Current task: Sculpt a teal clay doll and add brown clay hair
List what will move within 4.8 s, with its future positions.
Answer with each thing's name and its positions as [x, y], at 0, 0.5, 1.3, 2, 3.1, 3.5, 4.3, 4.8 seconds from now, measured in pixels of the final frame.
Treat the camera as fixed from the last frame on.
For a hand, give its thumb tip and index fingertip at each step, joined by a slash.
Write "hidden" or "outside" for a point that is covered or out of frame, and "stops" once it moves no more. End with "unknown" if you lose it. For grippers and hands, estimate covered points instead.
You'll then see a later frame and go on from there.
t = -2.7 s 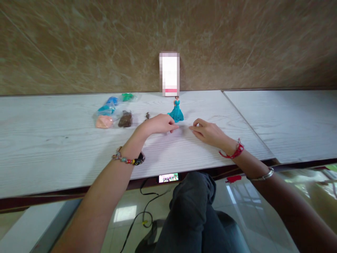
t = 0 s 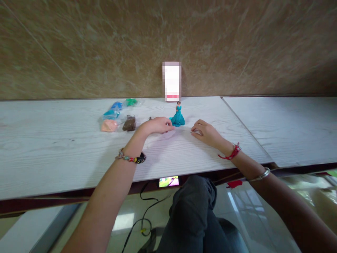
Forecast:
left hand: [175, 129]/[170, 133] [167, 121]/[164, 125] [175, 107]/[178, 101] [177, 107]/[181, 102] [177, 106]/[181, 103] stops
right hand: [193, 133]/[191, 133] [194, 130]/[193, 133] [183, 101]/[180, 103] [183, 105]/[181, 107] [182, 104]/[181, 107] [182, 104]/[181, 107] [183, 104]/[184, 105] [180, 107]/[179, 106]

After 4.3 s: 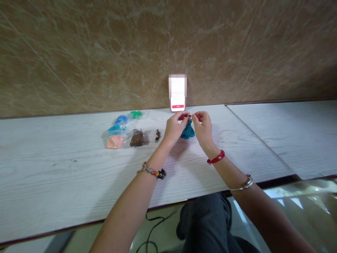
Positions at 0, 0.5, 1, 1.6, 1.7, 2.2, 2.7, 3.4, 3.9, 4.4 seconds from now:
left hand: [188, 118]/[191, 115] [189, 116]/[191, 115] [189, 117]/[191, 115] [189, 116]/[190, 116] [189, 117]/[191, 116] [186, 115]/[191, 114] [178, 115]/[181, 114] [165, 133]/[165, 132] [176, 131]/[182, 125] [175, 132]/[183, 126]
right hand: [194, 115]/[195, 116] [191, 119]/[189, 118] [194, 116]/[188, 118] [193, 116]/[189, 119] [193, 117]/[189, 119] [196, 116]/[192, 117] [209, 112]/[206, 115] [205, 121]/[204, 125] [189, 126]/[195, 116] [184, 128]/[191, 117]

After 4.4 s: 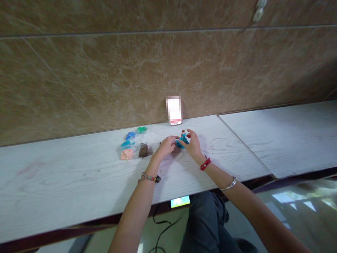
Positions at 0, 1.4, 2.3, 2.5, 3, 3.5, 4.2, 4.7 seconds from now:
teal clay doll: [182, 141] [187, 143] stops
left hand: [174, 144]/[180, 138] [178, 142]/[180, 135] [163, 143]/[163, 139] [159, 144]/[160, 142] [165, 140]/[166, 137] [185, 147]/[184, 138] [187, 151]/[190, 149] [196, 161]/[193, 150]
right hand: [181, 140]/[186, 130] [190, 139]/[186, 126] [191, 142]/[185, 130] [193, 133]/[191, 124] [187, 138]/[188, 123] [189, 137]/[187, 128] stops

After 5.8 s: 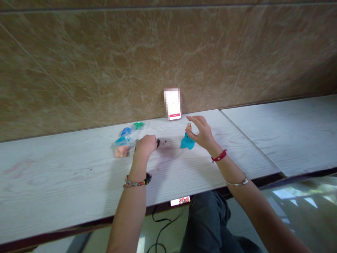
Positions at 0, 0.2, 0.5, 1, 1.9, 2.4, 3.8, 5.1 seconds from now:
loose strip of brown clay: [158, 143] [158, 142] [158, 141] [165, 143] [170, 143] hidden hidden hidden
small pinch of brown clay: hidden hidden hidden hidden hidden [173, 138] [189, 125] [204, 143]
left hand: [158, 144]/[157, 142] [158, 147]/[157, 144] [157, 144]/[158, 144] [161, 144]/[164, 145] [171, 142]/[171, 144] [159, 141]/[160, 142] [161, 138]/[163, 137] [171, 137]/[172, 137]
right hand: [186, 130]/[185, 119] [172, 144]/[167, 141] [171, 145]/[166, 143] [172, 145]/[166, 140] [173, 143]/[171, 144] [172, 139]/[172, 139] [191, 125]/[187, 125] [205, 147]/[201, 145]

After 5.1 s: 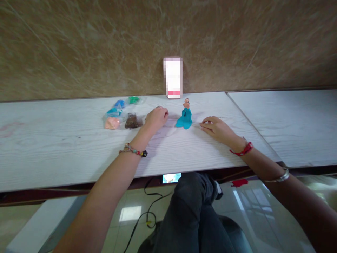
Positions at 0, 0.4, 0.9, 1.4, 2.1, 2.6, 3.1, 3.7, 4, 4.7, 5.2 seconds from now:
small pinch of brown clay: [201, 124] [202, 128] [198, 124] [200, 127] [203, 128] [209, 127] [210, 127] [211, 128] [210, 128] [196, 121] [194, 120]
left hand: [166, 114]/[167, 116] [166, 114]/[167, 116] [165, 114]/[166, 116] [165, 113]/[166, 116] [164, 114]/[165, 116] [164, 114]/[165, 115] [164, 114]/[165, 115] [164, 114]/[165, 116] [164, 114]/[165, 115] [196, 120]/[197, 124] [198, 121]/[193, 124]
right hand: [201, 128]/[198, 127] [204, 133]/[199, 129] [202, 132]/[198, 128] [205, 132]/[198, 128] [205, 128]/[202, 131] [211, 128]/[206, 129] [210, 128]/[206, 129] [211, 128]/[207, 129] [210, 127]/[207, 129] [199, 121]/[194, 122] [194, 121]/[191, 120]

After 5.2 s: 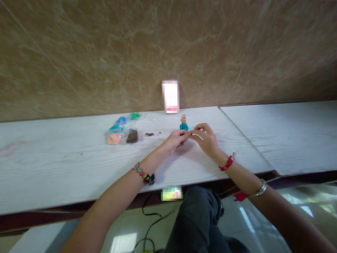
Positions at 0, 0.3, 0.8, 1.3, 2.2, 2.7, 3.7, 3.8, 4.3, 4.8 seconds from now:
small pinch of brown clay: [191, 134] [188, 133] [201, 128] [188, 142] [192, 145] [194, 150] hidden hidden hidden hidden
left hand: [194, 135]/[191, 138] [191, 132]/[188, 137] [175, 127]/[174, 133] [160, 130]/[162, 131] [163, 130]/[165, 128] [167, 130]/[168, 129] stops
right hand: [191, 135]/[188, 134] [188, 134]/[186, 135] [202, 127]/[199, 132] [188, 142]/[186, 145] [193, 144]/[191, 147] [198, 158]/[193, 151] [193, 159]/[188, 148] [192, 159]/[187, 148] [192, 162]/[186, 150] [190, 161]/[184, 150]

